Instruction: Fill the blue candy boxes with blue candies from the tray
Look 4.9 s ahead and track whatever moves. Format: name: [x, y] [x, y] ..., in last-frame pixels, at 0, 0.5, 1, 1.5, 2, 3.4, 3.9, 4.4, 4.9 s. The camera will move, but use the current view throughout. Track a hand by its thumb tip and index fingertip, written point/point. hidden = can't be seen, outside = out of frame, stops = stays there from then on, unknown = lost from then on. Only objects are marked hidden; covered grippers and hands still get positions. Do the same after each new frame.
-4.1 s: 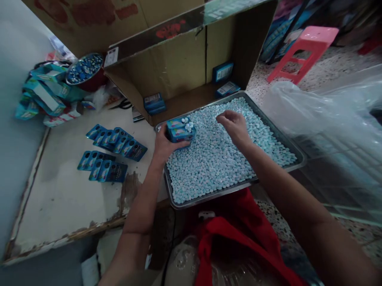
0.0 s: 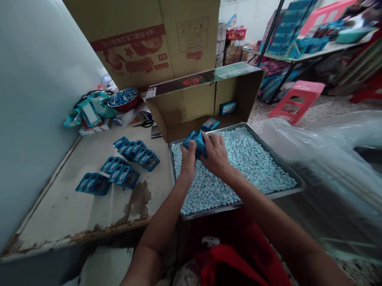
pair of blue candy boxes: [196, 144] [203, 151] [194, 158] [193, 175] [217, 154] hidden [202, 153] [205, 148] [202, 150]
left hand: [197, 138]/[193, 139] [213, 159]/[195, 146] [203, 170]/[185, 154] [195, 186]/[194, 169] [221, 167]/[210, 149] unknown
right hand: [203, 151]/[200, 132] [208, 165]/[208, 145] [202, 180]/[199, 157] [220, 167]/[225, 155] [234, 137]/[221, 138] [217, 130]/[218, 136] [204, 140]/[202, 145] [224, 110]/[215, 123] [215, 111]/[202, 129]

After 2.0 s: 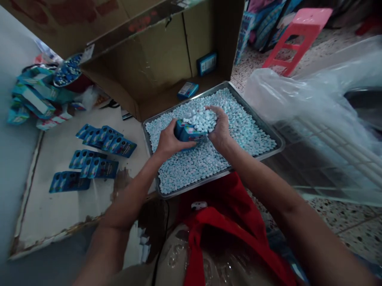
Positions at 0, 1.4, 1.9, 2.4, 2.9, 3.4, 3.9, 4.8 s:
pair of blue candy boxes: [190, 131] hidden [176, 133] [177, 126] [175, 129] [174, 139] [177, 135] [174, 136]
right hand: [206, 107]/[194, 110] [186, 102]/[191, 109] [177, 117]/[176, 121] [181, 73]/[178, 93] [166, 77]/[161, 105] [188, 126]/[187, 124] [195, 82]/[193, 97] [194, 103]/[190, 116]

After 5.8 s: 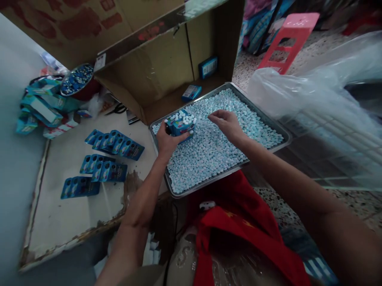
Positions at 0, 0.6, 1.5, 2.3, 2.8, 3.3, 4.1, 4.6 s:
pair of blue candy boxes: [180, 125] [173, 128] hidden [75, 208] stops
blue candy box: [192, 93] [192, 93] [192, 93] [192, 93] [190, 88] [170, 86] [165, 124] [187, 126]
blue candy box: [208, 68] [208, 68] [208, 68] [208, 68] [203, 66] [202, 79] [196, 123] [199, 126]
left hand: [190, 132]/[174, 121] [183, 137]/[165, 125] unknown
right hand: [209, 113]/[210, 118] [212, 113]/[211, 113] [167, 155]/[168, 154] [154, 181]/[150, 183] [212, 67]/[208, 61] [206, 77]/[203, 73] [202, 109]/[202, 110] [197, 111]/[203, 120]

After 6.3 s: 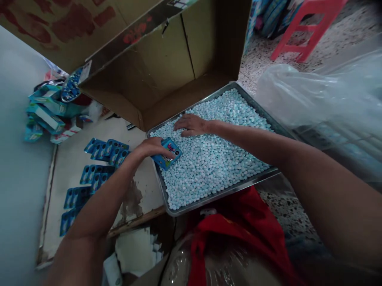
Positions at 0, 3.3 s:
right hand: [179, 136]/[175, 134] [205, 110]/[209, 116]

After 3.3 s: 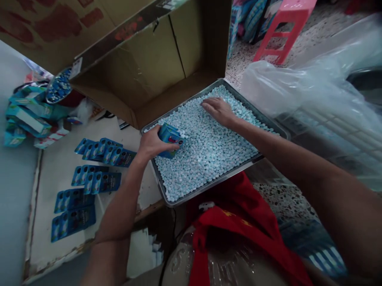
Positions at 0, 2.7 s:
blue candy box: [168, 144] [130, 180]
blue candy box: [172, 136] [118, 179]
left hand: [178, 147]/[166, 131] [135, 202]/[117, 209]
right hand: [196, 104]/[200, 110] [215, 115]/[217, 117]

